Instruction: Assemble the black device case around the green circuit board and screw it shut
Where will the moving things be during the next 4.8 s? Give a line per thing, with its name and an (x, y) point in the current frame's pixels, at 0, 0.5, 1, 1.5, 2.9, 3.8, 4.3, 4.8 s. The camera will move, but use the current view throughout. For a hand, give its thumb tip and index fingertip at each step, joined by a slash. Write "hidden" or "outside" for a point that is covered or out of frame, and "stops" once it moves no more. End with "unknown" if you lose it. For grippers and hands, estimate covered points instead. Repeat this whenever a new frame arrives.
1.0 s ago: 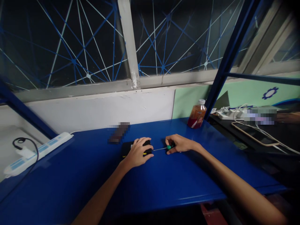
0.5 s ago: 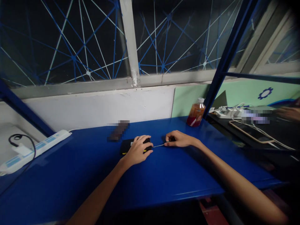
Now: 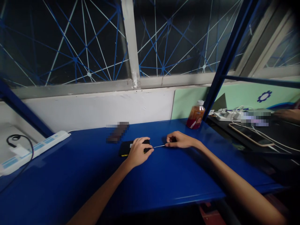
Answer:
black device case: (135, 149) (135, 147) (140, 146) (138, 147) (141, 150) (137, 150) stops
green and black screwdriver: (167, 145) (170, 140) (171, 139) (170, 139) (169, 141) (166, 144) stops
left hand: (152, 149)/(153, 148) (153, 153)/(150, 138) (153, 151)/(151, 140) (149, 148)/(145, 139) (148, 145)/(147, 139) (149, 163)/(144, 145) stops
right hand: (166, 146)/(169, 146) (169, 140)/(172, 141) (169, 140)/(172, 141) (169, 139)/(173, 141) (168, 142)/(172, 142) (165, 145)/(169, 146) stops

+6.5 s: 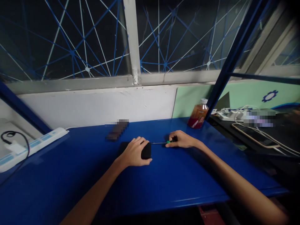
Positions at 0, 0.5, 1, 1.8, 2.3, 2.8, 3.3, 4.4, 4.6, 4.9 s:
green and black screwdriver: (168, 142) (167, 142) (168, 141) (167, 141) (167, 142) (166, 142) (166, 140) (168, 142) (169, 140) (171, 136)
left hand: (152, 161)/(150, 145) (153, 159)/(151, 142) (154, 159)/(152, 141) (154, 157)/(153, 141) (154, 157)/(153, 141) (153, 157)/(151, 140) (153, 157)/(152, 140) (156, 161)/(156, 144) stops
right hand: (167, 146)/(173, 144) (166, 142)/(171, 145) (165, 144)/(169, 141) (165, 143)/(166, 142) (164, 145)/(167, 141) (164, 146)/(167, 142) (163, 141)/(168, 141) (163, 143)/(170, 143) (164, 141)/(171, 141) (167, 137)/(174, 139)

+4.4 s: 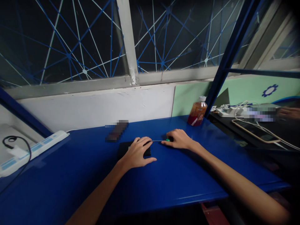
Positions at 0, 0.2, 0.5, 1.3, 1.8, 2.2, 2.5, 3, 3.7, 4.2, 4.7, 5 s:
green and black screwdriver: (167, 141) (168, 138) (171, 135) (167, 145) stops
left hand: (156, 160)/(156, 143) (156, 160)/(155, 142) (155, 160)/(155, 141) (151, 154)/(148, 138) stops
right hand: (162, 142)/(169, 142) (164, 140)/(171, 140) (166, 136)/(174, 138) (163, 145)/(172, 147) (163, 148)/(175, 149) (162, 149)/(175, 149) (166, 149)/(172, 149) (164, 145)/(169, 145) (164, 145)/(169, 147) (164, 152)/(167, 145) (165, 151)/(170, 147) (165, 148)/(167, 145)

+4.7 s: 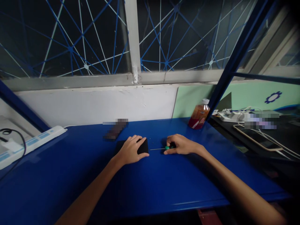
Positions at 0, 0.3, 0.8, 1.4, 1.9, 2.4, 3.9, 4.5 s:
green and black screwdriver: (166, 148) (166, 146) (166, 146) (166, 147) (166, 148) (166, 145) (166, 145) (172, 132)
left hand: (149, 154)/(147, 139) (149, 154)/(147, 139) (149, 154)/(147, 139) (148, 154)/(147, 138) (149, 153)/(151, 150) (149, 153)/(151, 151) (149, 150)/(150, 151) (150, 145)/(152, 142)
right hand: (165, 154)/(170, 149) (164, 150)/(167, 147) (165, 151)/(169, 147) (165, 153)/(169, 148) (165, 150)/(169, 149) (165, 150)/(167, 148) (164, 146)/(167, 146) (171, 133)/(176, 136)

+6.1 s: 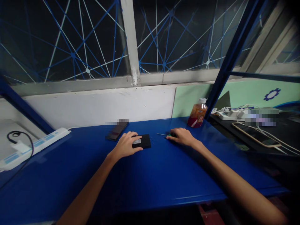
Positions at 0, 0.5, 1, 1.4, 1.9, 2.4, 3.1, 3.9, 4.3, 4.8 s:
black device case: (136, 142) (142, 141) (139, 143) (143, 144) (142, 140) (142, 141) (143, 141) (142, 140) stops
left hand: (143, 148)/(142, 138) (148, 147)/(148, 137) (145, 150)/(144, 139) (150, 152)/(146, 140) (149, 147)/(148, 136) (147, 147)/(146, 135) (145, 147)/(143, 138) (143, 149)/(142, 137) (145, 152)/(143, 137) (145, 153)/(142, 137)
right hand: (167, 137)/(172, 136) (167, 137)/(171, 135) (168, 137)/(170, 135) (168, 137)/(170, 135) (168, 137)/(170, 135) (165, 134)/(169, 133) (146, 150)/(146, 138) (148, 154)/(145, 138) stops

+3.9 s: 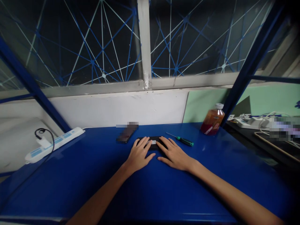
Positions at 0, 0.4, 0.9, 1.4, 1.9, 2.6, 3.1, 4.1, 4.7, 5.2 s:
left hand: (154, 153)/(153, 141) (156, 156)/(153, 141) (156, 157)/(153, 141) (157, 157)/(154, 142) (156, 155)/(153, 140) (156, 156)/(152, 143) (149, 151)/(146, 140) (149, 157)/(145, 140) stops
right hand: (160, 159)/(156, 143) (159, 159)/(157, 143) (159, 160)/(157, 142) (159, 158)/(157, 140) (160, 156)/(157, 140) (159, 158)/(158, 143) (162, 154)/(160, 142) stops

